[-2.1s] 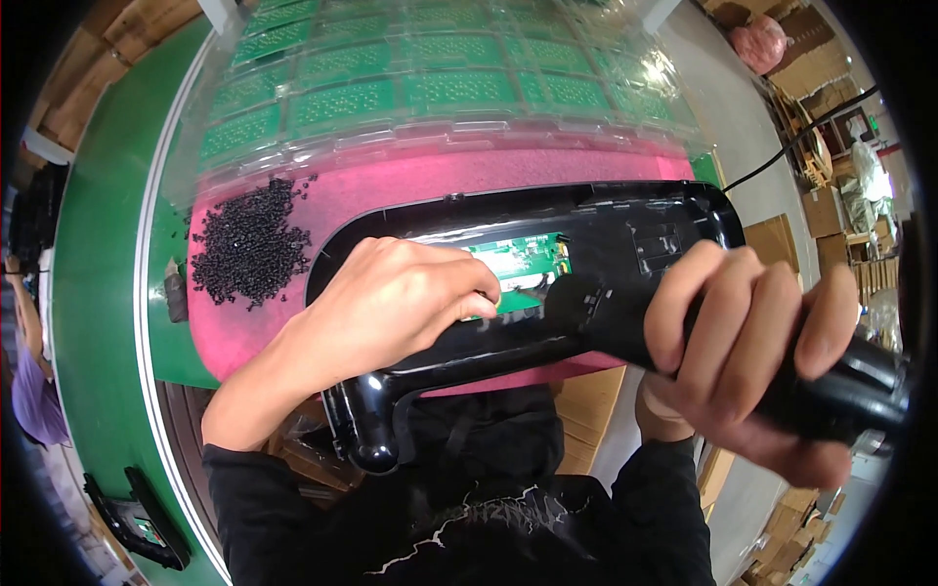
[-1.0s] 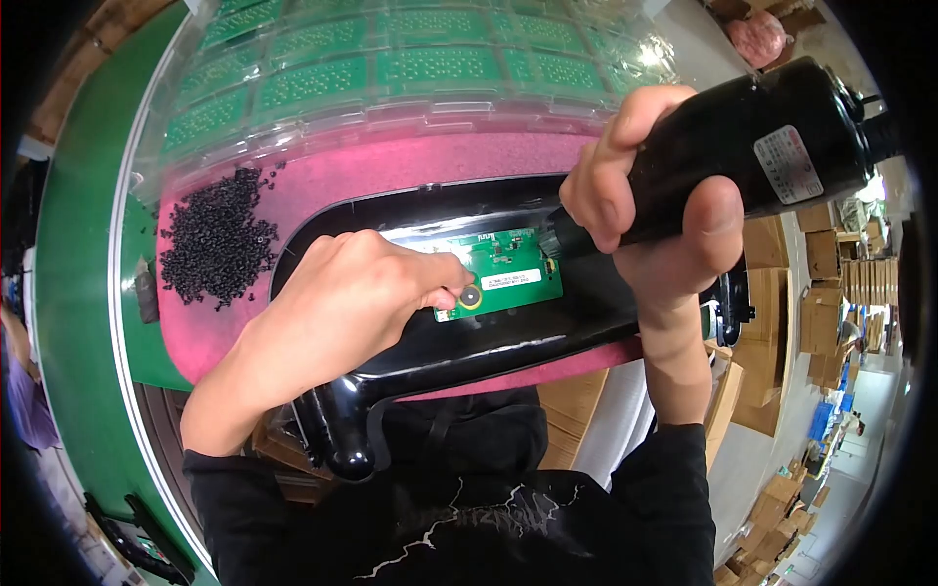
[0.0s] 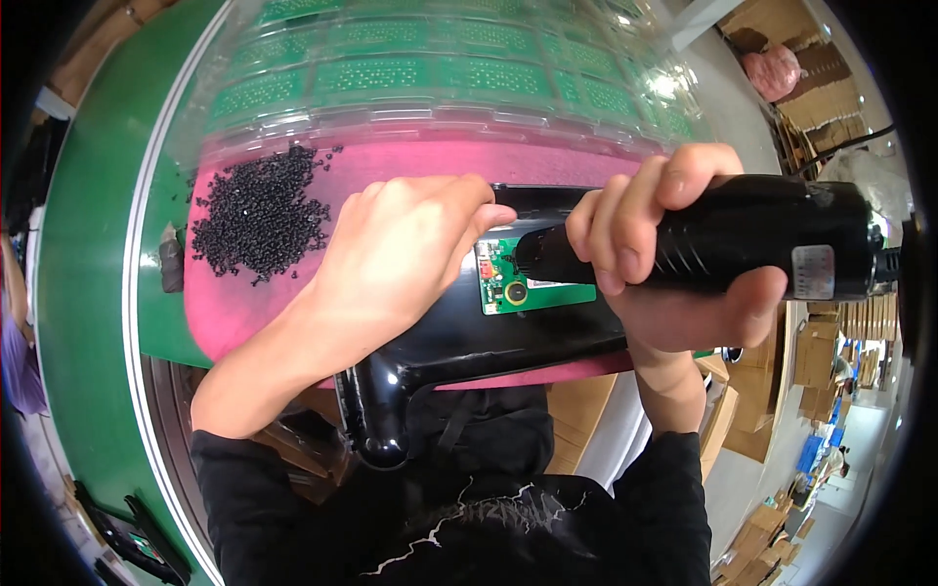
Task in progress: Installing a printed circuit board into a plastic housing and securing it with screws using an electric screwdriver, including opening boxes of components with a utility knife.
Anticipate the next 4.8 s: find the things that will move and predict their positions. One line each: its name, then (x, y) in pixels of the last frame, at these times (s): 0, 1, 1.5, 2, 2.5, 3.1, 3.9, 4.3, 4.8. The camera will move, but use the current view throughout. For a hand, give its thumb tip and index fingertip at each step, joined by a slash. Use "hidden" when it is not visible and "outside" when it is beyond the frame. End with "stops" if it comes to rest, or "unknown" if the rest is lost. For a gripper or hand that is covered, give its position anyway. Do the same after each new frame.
black electric screwdriver: (703, 242) (676, 212) (683, 225) (731, 308) (691, 307) (708, 329) (758, 302) (737, 268) (736, 262)
left hand: (489, 215)/(468, 214) (470, 246)/(468, 237) (475, 252)/(471, 238) (515, 272)/(516, 254) (509, 234)/(468, 246) (492, 283)/(496, 261) (508, 300)/(518, 219) (458, 207)/(480, 177) (458, 217)/(460, 178)
right hand: (820, 293)/(674, 174) (770, 237)/(614, 147) (753, 293)/(613, 166) (846, 453)/(808, 267) (769, 438)/(648, 266) (787, 489)/(697, 281) (835, 408)/(768, 262) (824, 321)/(725, 230) (803, 319)/(694, 219)

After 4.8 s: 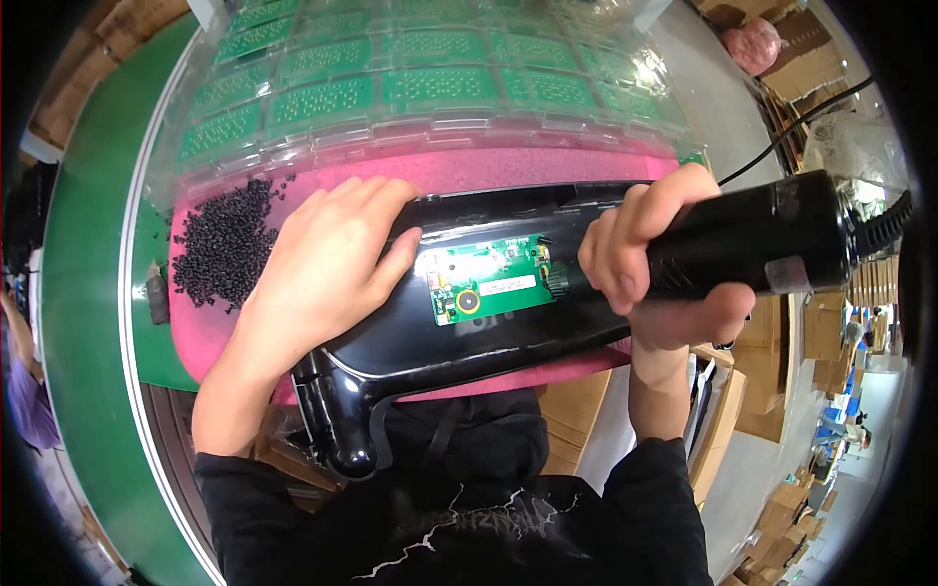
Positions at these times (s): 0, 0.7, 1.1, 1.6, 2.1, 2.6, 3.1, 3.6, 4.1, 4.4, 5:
black electric screwdriver: (703, 246) (647, 172) stops
black plastic housing with circuit board: (506, 290) (541, 321) (636, 260) (70, 336) (87, 354) (98, 468) stops
black plastic housing: hidden hidden hidden (650, 434) (656, 406) (642, 403) (797, 353) (577, 321) (555, 302) (532, 296) (532, 296)
green circuit board: hidden hidden hidden hidden hidden hidden hidden hidden (236, 42) (339, 129) (689, 358)
left hand: (404, 232)/(403, 193) (424, 279)/(409, 260) (306, 350)/(278, 306) (52, 415)/(49, 380) (73, 375)/(74, 361) (224, 258)/(232, 225) (412, 382)/(419, 329) (481, 282)/(484, 237) (466, 255)/(468, 224) (400, 216)/(412, 148) (516, 323)/(572, 208)
right hand: (770, 311)/(637, 205) (757, 241)/(742, 207) (757, 366)/(760, 363) (619, 387)/(645, 391) (654, 417)/(667, 418) (641, 421)/(660, 411) (800, 395)/(824, 388) (543, 213)/(537, 171) (270, 69)/(278, 32) (457, 72)/(422, 45) (677, 317)/(682, 251)

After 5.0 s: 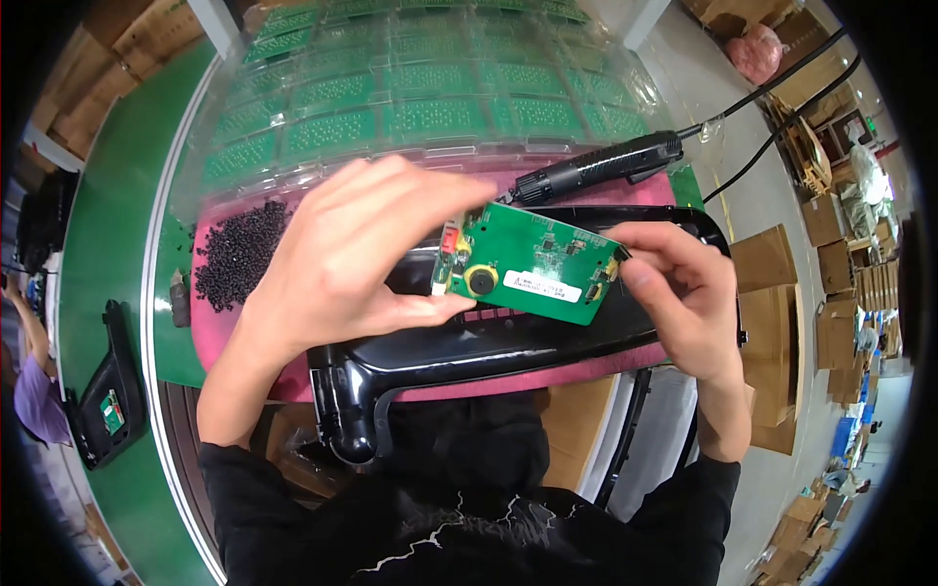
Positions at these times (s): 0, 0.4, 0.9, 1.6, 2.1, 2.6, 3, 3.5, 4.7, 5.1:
black electric screwdriver: (594, 168) (594, 168) (594, 168) (594, 168) (594, 168) (549, 113) (579, 123) (451, 210) (604, 165) (587, 154)
green circuit board: (528, 264) (499, 316) (481, 277) (480, 280) (464, 263) stops
left hand: (453, 291)/(476, 185) (444, 357)/(456, 279) (421, 323)/(431, 251) (422, 327)/(435, 253) (349, 213)/(343, 193) (250, 219)/(254, 200) (257, 196)/(263, 189) (397, 246)/(402, 223) (409, 274)/(426, 265) (396, 287)/(433, 274)
right hand: (611, 287)/(610, 224) (557, 359)/(555, 274) (535, 314)/(533, 236) (539, 320)/(535, 238) (665, 193)/(678, 143) (581, 86)/(603, 52) (696, 84)/(624, 47) (776, 271)/(674, 153) (676, 168)/(596, 139) (608, 150)/(567, 141)

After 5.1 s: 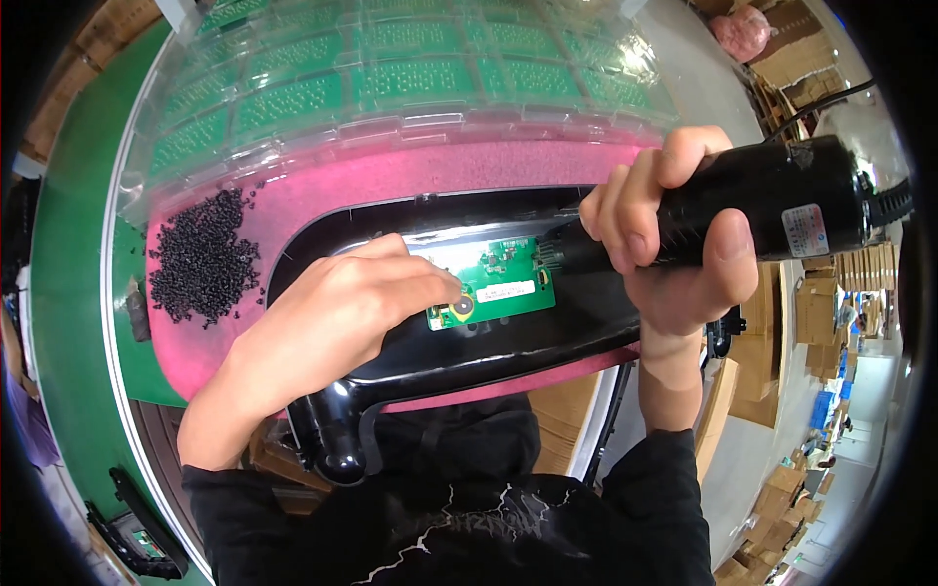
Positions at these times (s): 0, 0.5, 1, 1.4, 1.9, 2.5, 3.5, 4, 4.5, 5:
black electric screwdriver: (711, 209) (711, 254) (644, 419) (671, 401) (728, 323) (706, 279) (729, 411) (667, 421) (590, 297) (449, 279)
left hand: (402, 309)/(449, 295) (400, 305)/(445, 294) (460, 334)/(444, 297) (435, 313)/(452, 301) (435, 295)/(442, 288) (431, 322)/(424, 315) (450, 323)/(460, 318) (449, 327)/(453, 321) (418, 266)/(396, 267) (420, 277)/(408, 263)
right hand: (745, 221)/(664, 167) (788, 265)/(693, 184) (831, 487)/(833, 352) (807, 510)/(820, 389) (809, 352)/(731, 247) (748, 312)/(670, 218) (844, 456)/(841, 383) (813, 503)/(822, 403) (783, 295)/(608, 170) (644, 287)/(529, 154)

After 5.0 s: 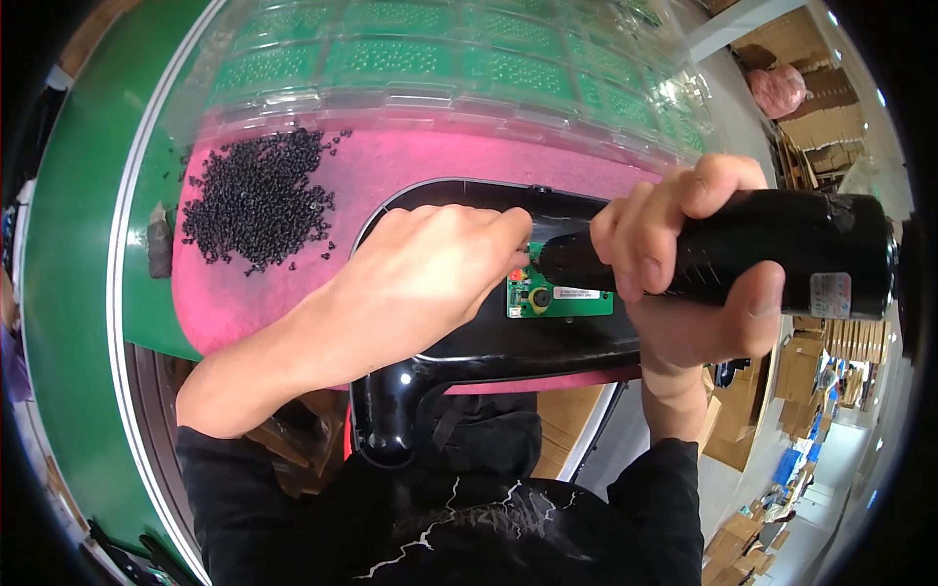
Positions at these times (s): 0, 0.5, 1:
black electric screwdriver: (711, 252) (719, 226) (748, 353)
left hand: (509, 261)/(497, 246) (500, 252)/(491, 236) (537, 304)/(537, 283)
right hand: (796, 279)/(690, 179) (730, 258)/(643, 157) (854, 452)/(841, 338)

